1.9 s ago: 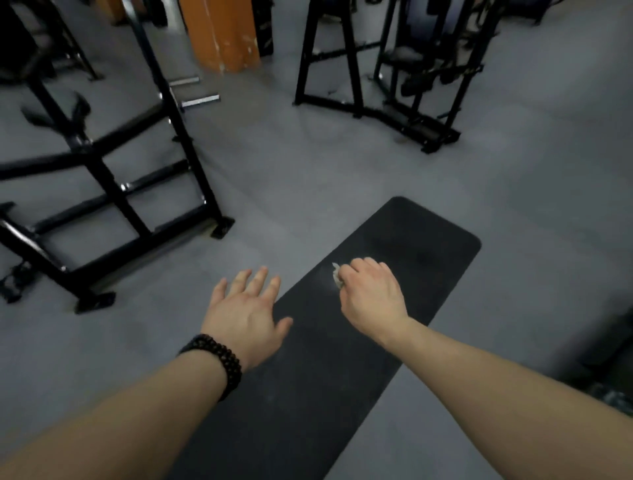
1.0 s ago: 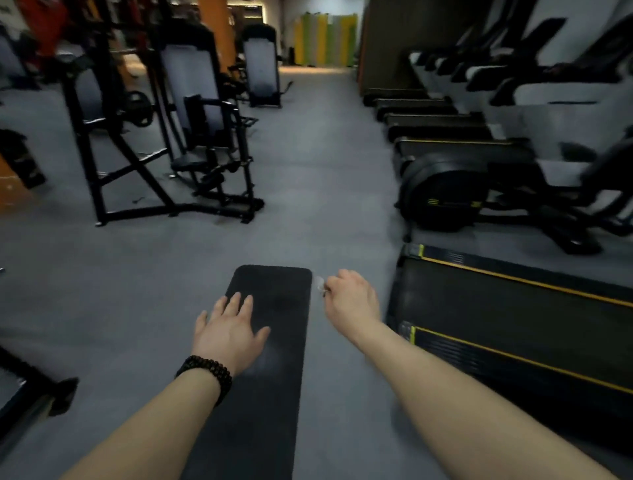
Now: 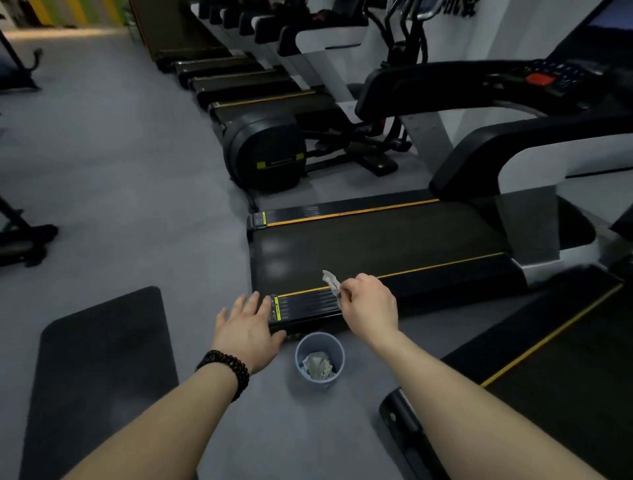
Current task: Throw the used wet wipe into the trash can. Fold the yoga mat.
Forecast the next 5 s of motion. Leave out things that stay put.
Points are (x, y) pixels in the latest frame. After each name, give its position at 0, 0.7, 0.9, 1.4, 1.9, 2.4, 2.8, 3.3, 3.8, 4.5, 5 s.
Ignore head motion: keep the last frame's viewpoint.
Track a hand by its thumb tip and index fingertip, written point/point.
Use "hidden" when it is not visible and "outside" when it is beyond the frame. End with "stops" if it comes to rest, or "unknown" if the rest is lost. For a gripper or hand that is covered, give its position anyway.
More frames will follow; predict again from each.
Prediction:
crumpled used wet wipe: (332, 283) (327, 300) (324, 316) (309, 338) hidden hidden hidden hidden hidden hidden hidden
black yoga mat: (99, 391) (99, 391) (99, 391) (99, 391) (99, 391) (99, 391) (99, 391) (99, 391) outside outside outside
left hand: (284, 323)/(266, 289) (296, 324)/(283, 305) (291, 339)/(279, 321) (284, 347)/(271, 330) (251, 380)/(232, 364) outside outside outside outside outside outside
right hand: (343, 288)/(344, 295) (334, 303)/(335, 306) (330, 320)/(331, 323) (323, 325)/(323, 323) (288, 356)/(290, 352) outside/(200, 461) outside outside outside outside outside

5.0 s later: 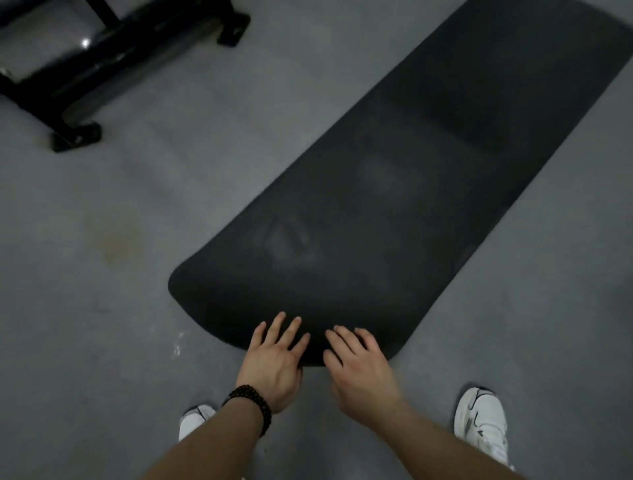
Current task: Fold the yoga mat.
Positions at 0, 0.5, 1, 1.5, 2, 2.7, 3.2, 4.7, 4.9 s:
black yoga mat: (396, 183) outside hidden hidden hidden hidden hidden hidden hidden
left hand: (304, 359)/(309, 325) (428, 138)/(399, 107) unknown
right hand: (335, 381)/(331, 359) (495, 182)/(502, 173) unknown

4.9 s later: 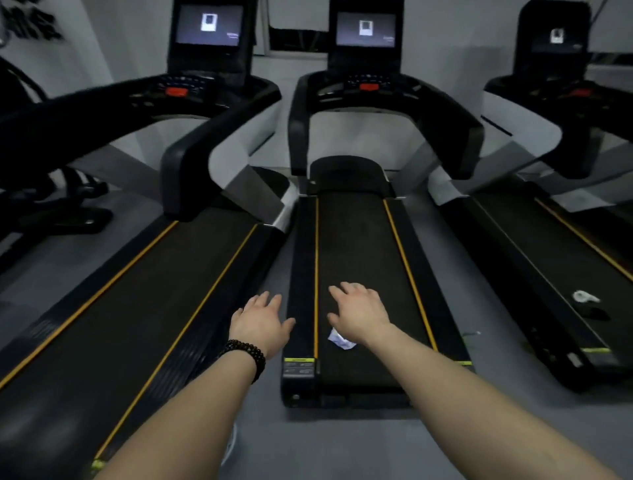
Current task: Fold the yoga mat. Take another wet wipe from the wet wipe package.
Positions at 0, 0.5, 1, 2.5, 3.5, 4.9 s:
white and blue wet wipe package: (342, 338) (342, 338) (342, 338) (352, 330) (348, 329) (352, 316)
fresh white wet wipe: hidden hidden hidden (360, 321) (358, 319) (358, 307)
left hand: (293, 315)/(277, 290) (366, 281)/(354, 266) (355, 292)/(348, 283) (343, 329)/(340, 317) (347, 335)/(346, 328) (358, 318)/(349, 306)
right hand: (328, 313)/(331, 287) (385, 277)/(384, 258) (373, 285)/(370, 274) (360, 333)/(356, 320) (358, 320)/(360, 320) (355, 308)/(358, 308)

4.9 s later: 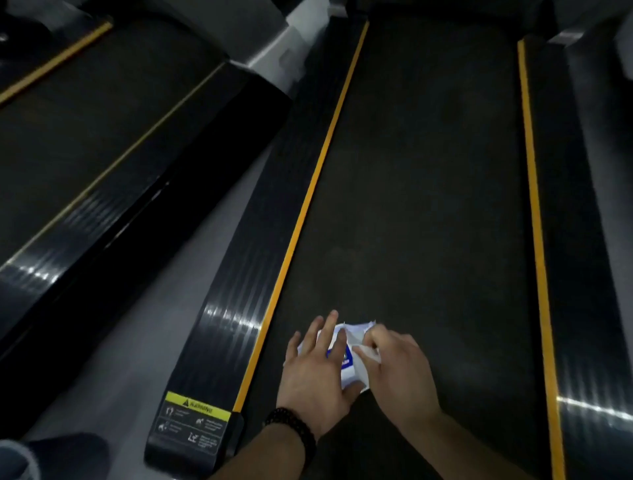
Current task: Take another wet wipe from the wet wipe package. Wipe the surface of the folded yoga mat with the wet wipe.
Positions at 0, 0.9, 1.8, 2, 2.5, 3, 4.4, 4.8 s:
fresh white wet wipe: (365, 351) hidden hidden hidden hidden hidden outside outside

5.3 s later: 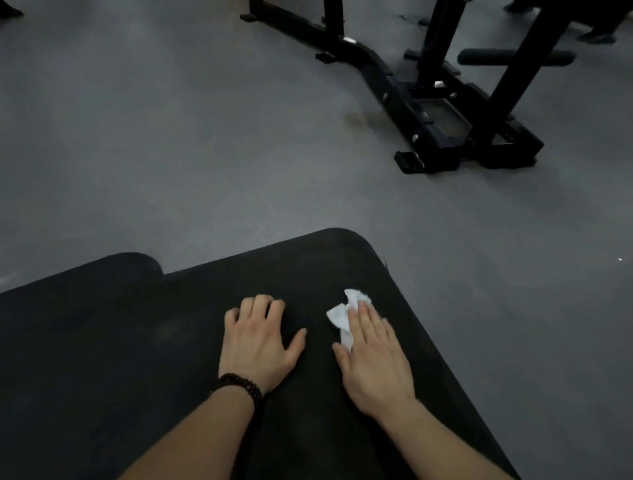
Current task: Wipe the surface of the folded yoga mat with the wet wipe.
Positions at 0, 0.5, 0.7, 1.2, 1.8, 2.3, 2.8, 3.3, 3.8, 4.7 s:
black yoga mat: (203, 376) (197, 357) (193, 355) (204, 347) (200, 341) (191, 339) (185, 347) (185, 342) stops
fresh white wet wipe: (348, 315) (347, 256) (320, 256) (352, 241) (327, 234) (347, 220) (294, 228) (314, 231) (320, 234) (337, 244)
left hand: (305, 329)/(284, 308) (306, 318)/(275, 274) (297, 306)/(278, 285) (297, 318)/(276, 299) (282, 308)/(273, 291) (279, 304)/(257, 269) (277, 302)/(258, 267) stops
right hand: (337, 337)/(357, 297) (333, 274)/(357, 243) (300, 295)/(314, 256) (317, 260)/(340, 235) (301, 263)/(325, 234) (315, 243)/(344, 222) (270, 264)/(290, 231) (298, 244)/(321, 223) (295, 265)/(314, 238) (319, 268)/(336, 249)

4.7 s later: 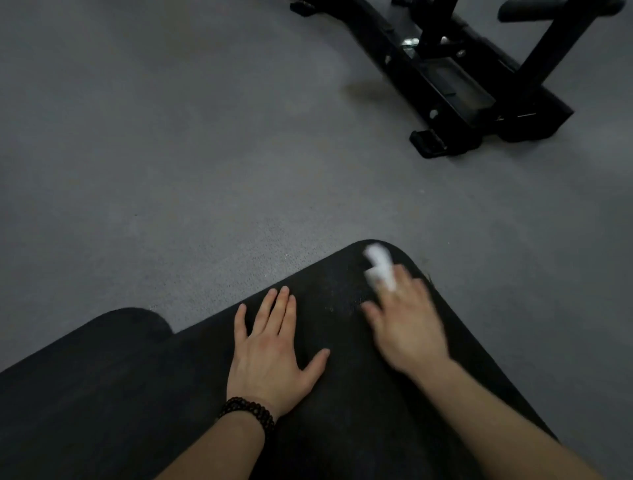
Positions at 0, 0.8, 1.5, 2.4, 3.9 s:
black yoga mat: (213, 391) (238, 405) (246, 402) (244, 394) (263, 420)
fresh white wet wipe: (380, 268) (416, 287) (425, 293) (362, 335) (437, 341)
left hand: (325, 347)/(289, 300) (377, 368)/(321, 312) (380, 368)/(322, 305) (378, 367)/(321, 304) (406, 411)/(342, 346)
right hand: (366, 303)/(377, 272) (392, 316)/(409, 282) (406, 312)/(419, 284) (367, 382)/(361, 335) (432, 379)/(439, 339)

